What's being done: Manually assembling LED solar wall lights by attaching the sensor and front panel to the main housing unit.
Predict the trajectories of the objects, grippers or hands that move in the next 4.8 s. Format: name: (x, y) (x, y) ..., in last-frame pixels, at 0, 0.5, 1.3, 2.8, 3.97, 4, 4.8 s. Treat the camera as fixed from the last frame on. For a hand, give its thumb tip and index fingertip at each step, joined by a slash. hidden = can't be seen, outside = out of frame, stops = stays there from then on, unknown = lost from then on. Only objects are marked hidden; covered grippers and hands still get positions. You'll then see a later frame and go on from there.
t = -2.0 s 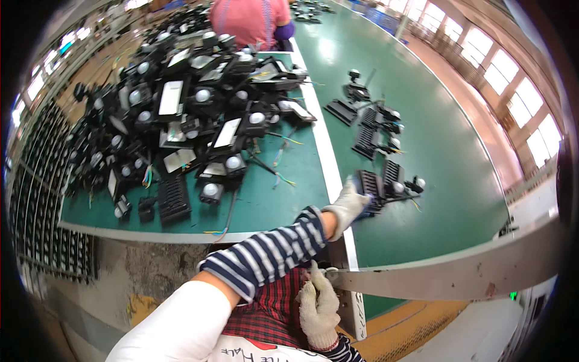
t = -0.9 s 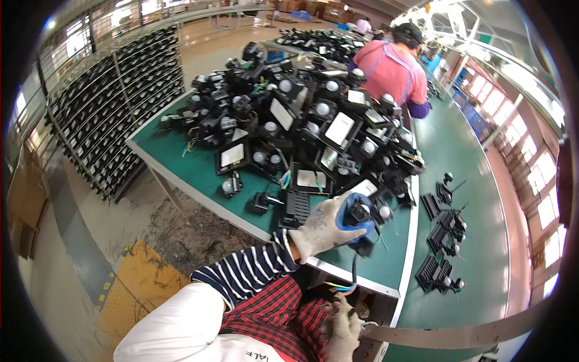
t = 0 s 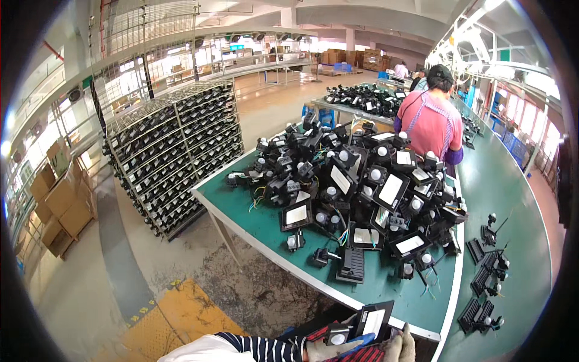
black sensor floodlight: (372, 323) (357, 322) (349, 348) (384, 332) (362, 345) (362, 345) (346, 361)
small metal scraper blade: hidden (392, 326) hidden (410, 334) (387, 336) (388, 336) hidden
left hand: (368, 337)/(378, 323) (347, 347)/(355, 328) (331, 358)/(347, 337) (355, 341)/(374, 313) (361, 358)/(371, 327) (362, 357)/(371, 327) outside/(358, 357)
right hand: (392, 343)/(402, 330) (387, 336)/(403, 323) (385, 347)/(395, 328) (401, 339)/(398, 331) (381, 342)/(395, 333) (383, 342)/(397, 333) (371, 350)/(383, 334)

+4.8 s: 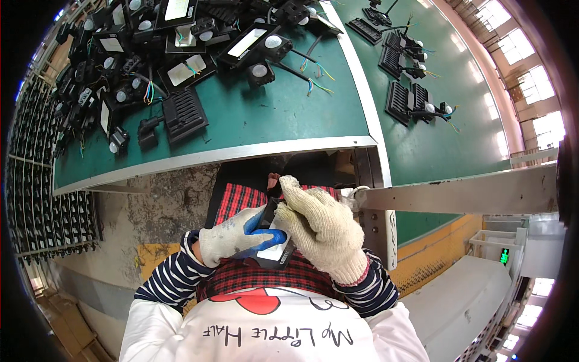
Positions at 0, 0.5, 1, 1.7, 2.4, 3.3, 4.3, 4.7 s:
black sensor floodlight: (274, 237) (275, 242) (258, 213) (257, 235) (244, 245) (255, 225) (250, 239) (244, 230)
left hand: (281, 241)/(289, 220) (283, 242)/(289, 226) (270, 224)/(263, 174) (261, 260)/(276, 247) (223, 263)/(235, 237) (273, 232)/(271, 213) (268, 242)/(269, 225) (264, 236)/(264, 216)
right hand: (285, 216)/(286, 184) (297, 213)/(295, 183) (340, 178)/(323, 167) (261, 224)/(252, 193) (250, 196)/(244, 195) (264, 215)/(260, 193) (276, 217)/(270, 236) (261, 226)/(241, 234)

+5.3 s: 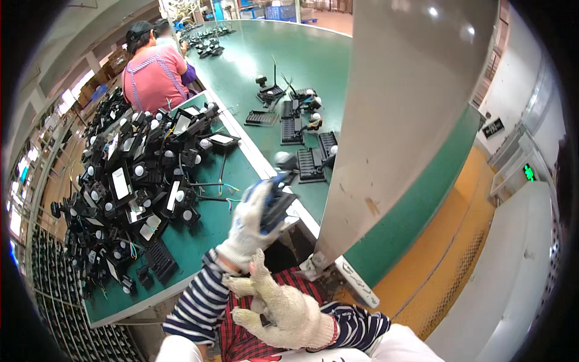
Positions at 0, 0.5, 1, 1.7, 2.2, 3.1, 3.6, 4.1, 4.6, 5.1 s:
black sensor floodlight: (277, 206) (319, 168) (306, 166) stops
black sensor floodlight: (179, 195) (179, 195) (179, 200) (204, 284) (169, 284) (191, 313) (209, 322) (218, 318) (223, 320) (229, 332)
small metal scraper blade: hidden hidden hidden hidden hidden (179, 293) (195, 297) (209, 297) (209, 303) (209, 309)
left hand: (280, 223)/(275, 184) (320, 176)/(331, 156) (207, 201)/(190, 176) (201, 317)/(198, 303) (189, 313)/(191, 289) (207, 330)/(203, 309) (221, 334)/(217, 313) (229, 344)/(227, 325) (236, 339)/(235, 321) (225, 346)/(231, 332)
right hand: (238, 311)/(241, 265) (276, 293)/(275, 268) (266, 300)/(257, 284) (263, 241)/(240, 258) (194, 286)/(191, 260) (184, 296)/(176, 275) (203, 298)/(188, 280) (219, 299)/(207, 279) (211, 311)/(197, 289) (215, 308)/(203, 290)

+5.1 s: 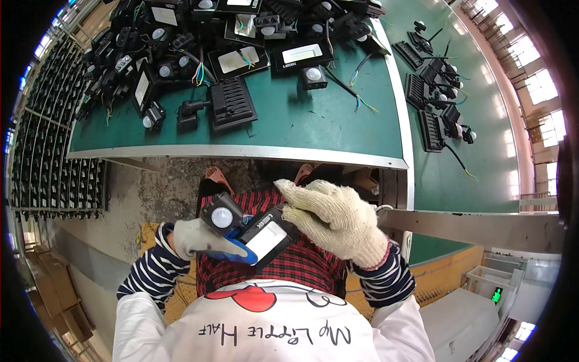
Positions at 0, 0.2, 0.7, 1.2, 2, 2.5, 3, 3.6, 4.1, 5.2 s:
black sensor floodlight: (266, 240) (257, 251) (272, 188) (259, 181) (279, 200) (281, 223) (279, 201) (300, 226) (304, 179) (289, 138)
small metal scraper blade: (282, 208) hidden hidden hidden (303, 179) (301, 197) (325, 182) (351, 165) (329, 137) hidden
left hand: (246, 252)/(257, 235) (233, 261)/(249, 243) (191, 147)/(237, 139) (262, 230)/(260, 173) (291, 225)/(296, 175) (279, 243)/(296, 216) (281, 222)/(293, 185) (282, 233)/(316, 240) (289, 191)/(322, 171) (316, 144)/(318, 110)
right hand: (295, 211)/(289, 178) (279, 240)/(267, 214) (304, 184)/(299, 150) (312, 180)/(324, 153) (300, 192)/(315, 168) (309, 216)/(310, 181) (287, 233)/(288, 197) (335, 184)/(318, 166) (315, 137)/(313, 103) (336, 118)/(327, 110)

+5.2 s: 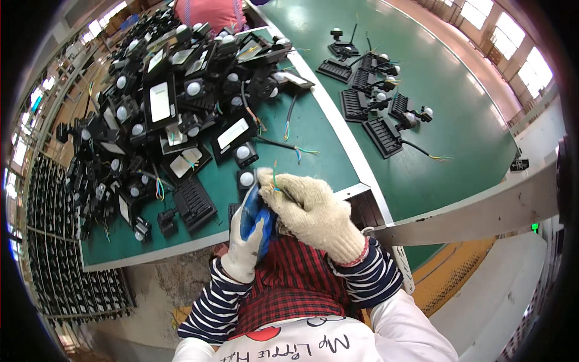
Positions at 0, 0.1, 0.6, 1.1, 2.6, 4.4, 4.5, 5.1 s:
black sensor floodlight: (246, 217) (246, 220) (243, 206) (256, 192) (393, 171) (368, 112) stops
black sensor floodlight: (194, 204) (194, 204) (194, 204) (194, 204) (194, 204) (194, 204) (192, 205) (252, 254)
left hand: (267, 216)/(263, 180) (270, 225)/(267, 192) (277, 233)/(269, 206) (269, 225)/(266, 202) (395, 200)/(392, 163) (181, 228)/(170, 200) (184, 223)/(173, 198) (225, 269)/(196, 232)
right hand: (267, 194)/(261, 186) (266, 196)/(261, 192) (285, 203)/(268, 204) (281, 230)/(267, 218) (418, 195)/(424, 184) (331, 254)/(324, 245) (299, 248)/(298, 238) (256, 256)/(256, 224)

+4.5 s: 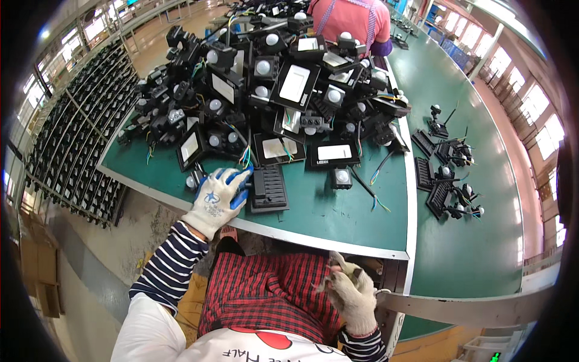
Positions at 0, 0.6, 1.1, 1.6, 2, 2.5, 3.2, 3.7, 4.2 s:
black sensor floodlight: (269, 188) (312, 263) (317, 275) (321, 274) (278, 263) (282, 271) (289, 282) (298, 290) (291, 304)
small metal scraper blade: hidden hidden hidden hidden (316, 260) (313, 260) (324, 272) (319, 276) (312, 287)
left hand: (243, 196)/(250, 169) (271, 261)/(262, 214) (246, 238)/(283, 253) (253, 265)/(281, 258) (265, 282)/(273, 267) (274, 299)/(271, 277) (284, 301)/(292, 275) (290, 300)/(298, 283) (282, 312)/(290, 299)
right hand: (336, 277)/(335, 267) (315, 267)/(323, 240) (329, 276)/(321, 258) (329, 266)/(324, 254) (321, 267)/(331, 248) (314, 270)/(328, 250) (328, 280)/(330, 254) (323, 286)/(328, 258) (321, 292)/(318, 265)

